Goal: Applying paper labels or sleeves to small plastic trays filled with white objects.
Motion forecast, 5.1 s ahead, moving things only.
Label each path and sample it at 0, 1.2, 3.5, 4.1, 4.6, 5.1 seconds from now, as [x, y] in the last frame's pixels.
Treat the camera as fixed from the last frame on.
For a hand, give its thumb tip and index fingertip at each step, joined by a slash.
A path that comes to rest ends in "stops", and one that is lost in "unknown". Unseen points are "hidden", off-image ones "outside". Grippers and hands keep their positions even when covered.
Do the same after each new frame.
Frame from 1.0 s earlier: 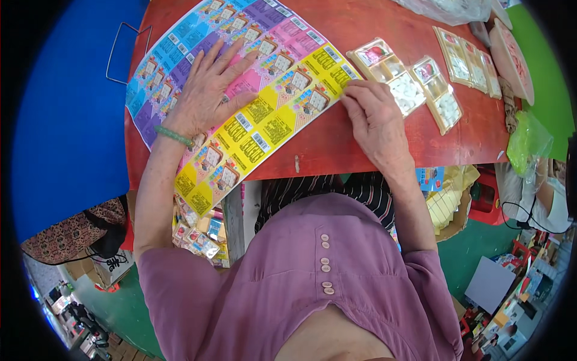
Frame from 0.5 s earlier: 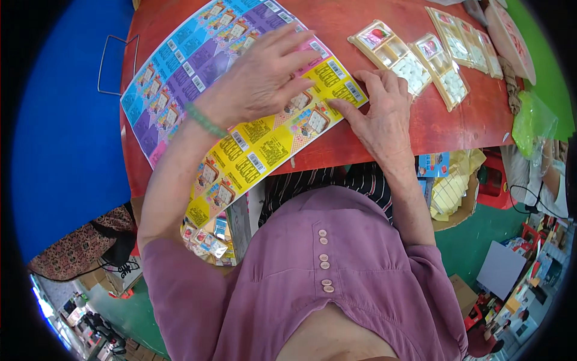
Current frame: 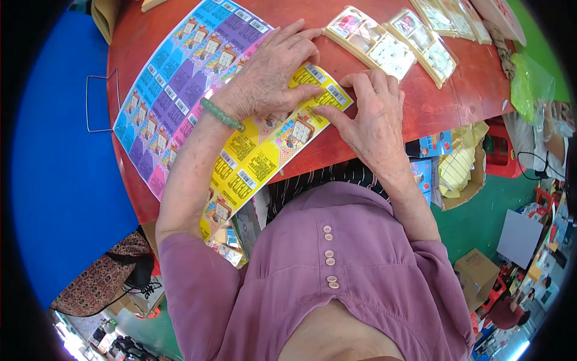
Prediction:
large multicolored label sheet: [221, 108] [219, 110] [203, 129] [203, 131] stops
yellow printed label strip: [297, 134] [297, 134] [274, 146] stops
left hand: [316, 88]/[312, 63] [321, 86]/[316, 83] [325, 82]/[338, 68] [324, 77]/[333, 72] stops
right hand: [326, 108]/[346, 83] [329, 106]/[334, 99] [335, 98]/[331, 90] [335, 97]/[334, 90] [333, 96]/[337, 91] [334, 93]/[335, 86]

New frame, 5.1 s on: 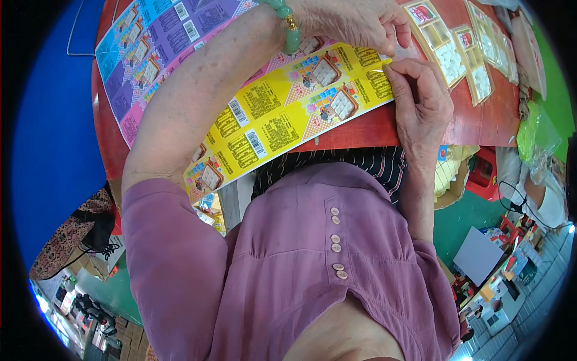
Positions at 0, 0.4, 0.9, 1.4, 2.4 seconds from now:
large multicolored label sheet: [231, 63] [230, 66] [228, 69] [230, 65] [294, 24]
yellow printed label strip: [338, 105] [339, 107] [333, 106] [339, 257] [445, 72]
left hand: [393, 48]/[397, 47] [399, 55]/[401, 52] [394, 55]/[397, 48] [397, 53]/[400, 48] [415, 55]/[400, 60]
right hand: [392, 70]/[396, 63] [395, 64]/[400, 62] [383, 138]/[390, 132] [428, 302]/[437, 300] [485, 85]/[489, 75]

